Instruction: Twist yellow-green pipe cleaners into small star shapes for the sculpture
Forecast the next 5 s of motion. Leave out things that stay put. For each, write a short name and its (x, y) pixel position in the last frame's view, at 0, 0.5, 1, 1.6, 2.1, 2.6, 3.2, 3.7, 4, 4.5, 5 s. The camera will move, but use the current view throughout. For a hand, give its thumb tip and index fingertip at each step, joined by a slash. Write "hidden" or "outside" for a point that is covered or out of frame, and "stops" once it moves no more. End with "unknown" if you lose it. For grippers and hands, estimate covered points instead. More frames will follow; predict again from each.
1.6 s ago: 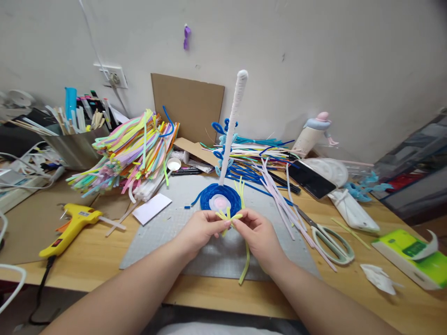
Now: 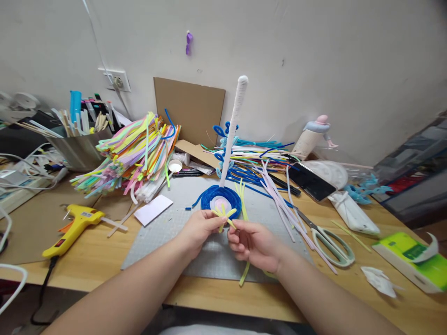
left hand: (230, 218)/(227, 224) (230, 218)/(227, 224) (231, 219)/(232, 226) (232, 221)/(231, 225) (234, 225)/(230, 229) (234, 228)/(228, 233) (232, 227)/(226, 235) (233, 225)/(229, 233) (233, 223)/(229, 233) (233, 224)/(227, 231) (232, 221)/(233, 217)
right hand: (232, 221)/(232, 233) (230, 222)/(236, 228) (233, 220)/(229, 229) (232, 219)/(231, 221) (235, 223)/(233, 224) (237, 226)/(237, 230) (234, 229)/(231, 228) (235, 226)/(231, 227) (236, 225)/(233, 228) (236, 225)/(232, 222) (235, 224)/(231, 228)

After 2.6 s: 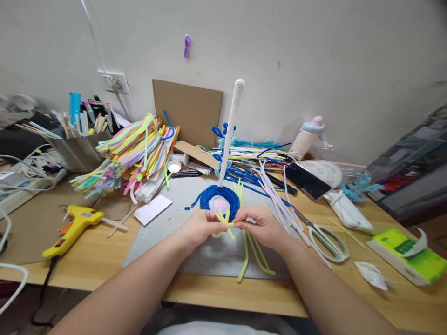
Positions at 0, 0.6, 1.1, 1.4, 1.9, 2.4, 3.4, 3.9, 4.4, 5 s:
yellow-green pipe cleaner star: (227, 224) (226, 224) (227, 224) (228, 223) (228, 222) (229, 218) (237, 219) stops
yellow hot glue gun: (79, 222) (79, 222) (79, 222) (79, 222) (79, 222) (79, 222) (79, 222) (79, 222) (79, 222) (61, 228)
left hand: (232, 227)/(227, 231) (230, 225)/(224, 233) (232, 224)/(227, 232) (231, 221)/(228, 232) (232, 222)/(226, 230) (231, 219)/(232, 216) (233, 222)/(231, 213) (232, 220)/(229, 219) (142, 211)/(139, 203) (72, 235)/(50, 242)

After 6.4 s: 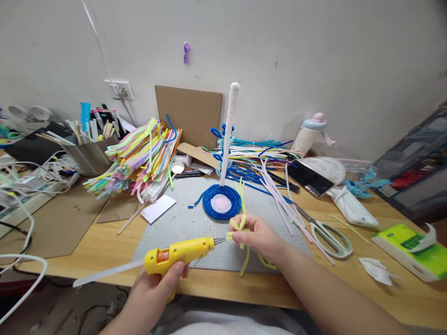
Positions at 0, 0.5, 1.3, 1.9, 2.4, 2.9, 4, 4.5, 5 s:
yellow-green pipe cleaner star: (237, 231) (238, 231) (237, 230) (239, 225) (237, 228) (236, 238) (236, 243) stops
yellow hot glue gun: (177, 256) (178, 256) (178, 257) (176, 243) (184, 232) (179, 232) stops
left hand: (181, 259)/(185, 271) (181, 262)/(184, 270) (183, 264)/(184, 270) (181, 251)/(180, 252) (182, 243)/(183, 228) (221, 244)/(220, 238) (224, 246)/(224, 244) (222, 246)/(221, 243) (221, 245)/(218, 246)
right hand: (232, 236)/(234, 235) (231, 238)/(235, 236) (231, 238)/(235, 236) (234, 230)/(235, 228) (231, 233)/(235, 231) (230, 241)/(236, 240) (229, 250)/(232, 247) stops

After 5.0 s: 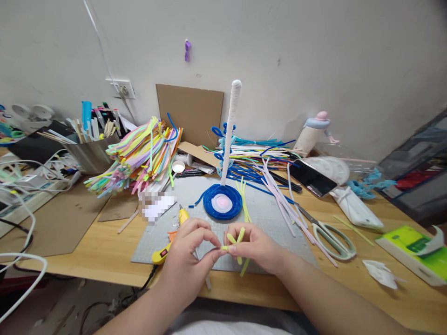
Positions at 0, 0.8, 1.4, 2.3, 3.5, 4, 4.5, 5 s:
yellow-green pipe cleaner star: (236, 244) (236, 243) (235, 243) (238, 245) (224, 236) (229, 233) (227, 235) (230, 223)
left hand: (221, 246)/(219, 247) (222, 247)/(221, 249) (218, 245)/(219, 248) (222, 248)/(224, 251) (208, 231)/(209, 236) (215, 235)/(216, 239) (213, 232)/(212, 236) (223, 225)/(220, 224)
right hand: (227, 251)/(233, 248) (227, 249)/(234, 248) (224, 248)/(227, 249) (227, 252)/(233, 252) (225, 238)/(227, 240) (226, 231)/(230, 235) (224, 236)/(229, 237) (227, 226)/(233, 227)

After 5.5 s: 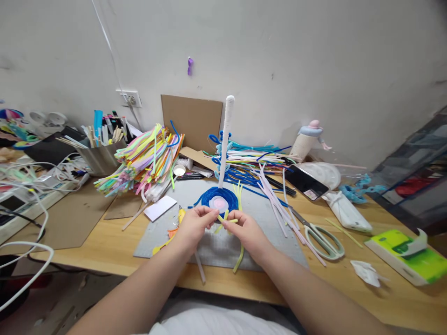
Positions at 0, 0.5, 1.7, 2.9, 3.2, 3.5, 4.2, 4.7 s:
yellow-green pipe cleaner star: (223, 221) (224, 219) (224, 222) (228, 217) (227, 217) (231, 206) (229, 210) (231, 210)
yellow hot glue gun: (178, 226) (178, 226) (178, 226) (86, 215) stops
left hand: (220, 210)/(216, 218) (225, 216)/(223, 217) (223, 220)/(219, 221) (95, 222)/(82, 228) (201, 229)/(199, 216) (233, 201)/(226, 206) (230, 207)/(226, 208) (230, 209)/(227, 211)
right hand: (221, 221)/(228, 225) (224, 218)/(230, 224) (223, 221)/(225, 222) (226, 214)/(230, 216) (225, 216)/(227, 219) (236, 201)/(233, 211) (228, 209)/(231, 214) (230, 208)/(233, 212)

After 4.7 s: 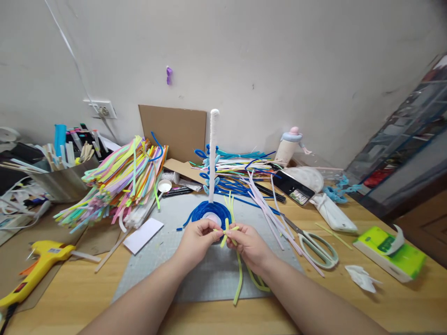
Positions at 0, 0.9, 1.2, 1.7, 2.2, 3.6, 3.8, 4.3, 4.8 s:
left hand: (225, 232)/(222, 234) (220, 226)/(217, 227) (221, 230)/(219, 235) (222, 233)/(221, 237) (225, 240)/(223, 245) (223, 235)/(221, 241) stops
right hand: (225, 231)/(228, 234) (222, 230)/(224, 232) (221, 234)/(222, 233) (226, 234)/(222, 233) (227, 234)/(223, 236) (225, 239)/(222, 241) (226, 238)/(224, 241) (226, 234)/(224, 235) (227, 234)/(225, 236)

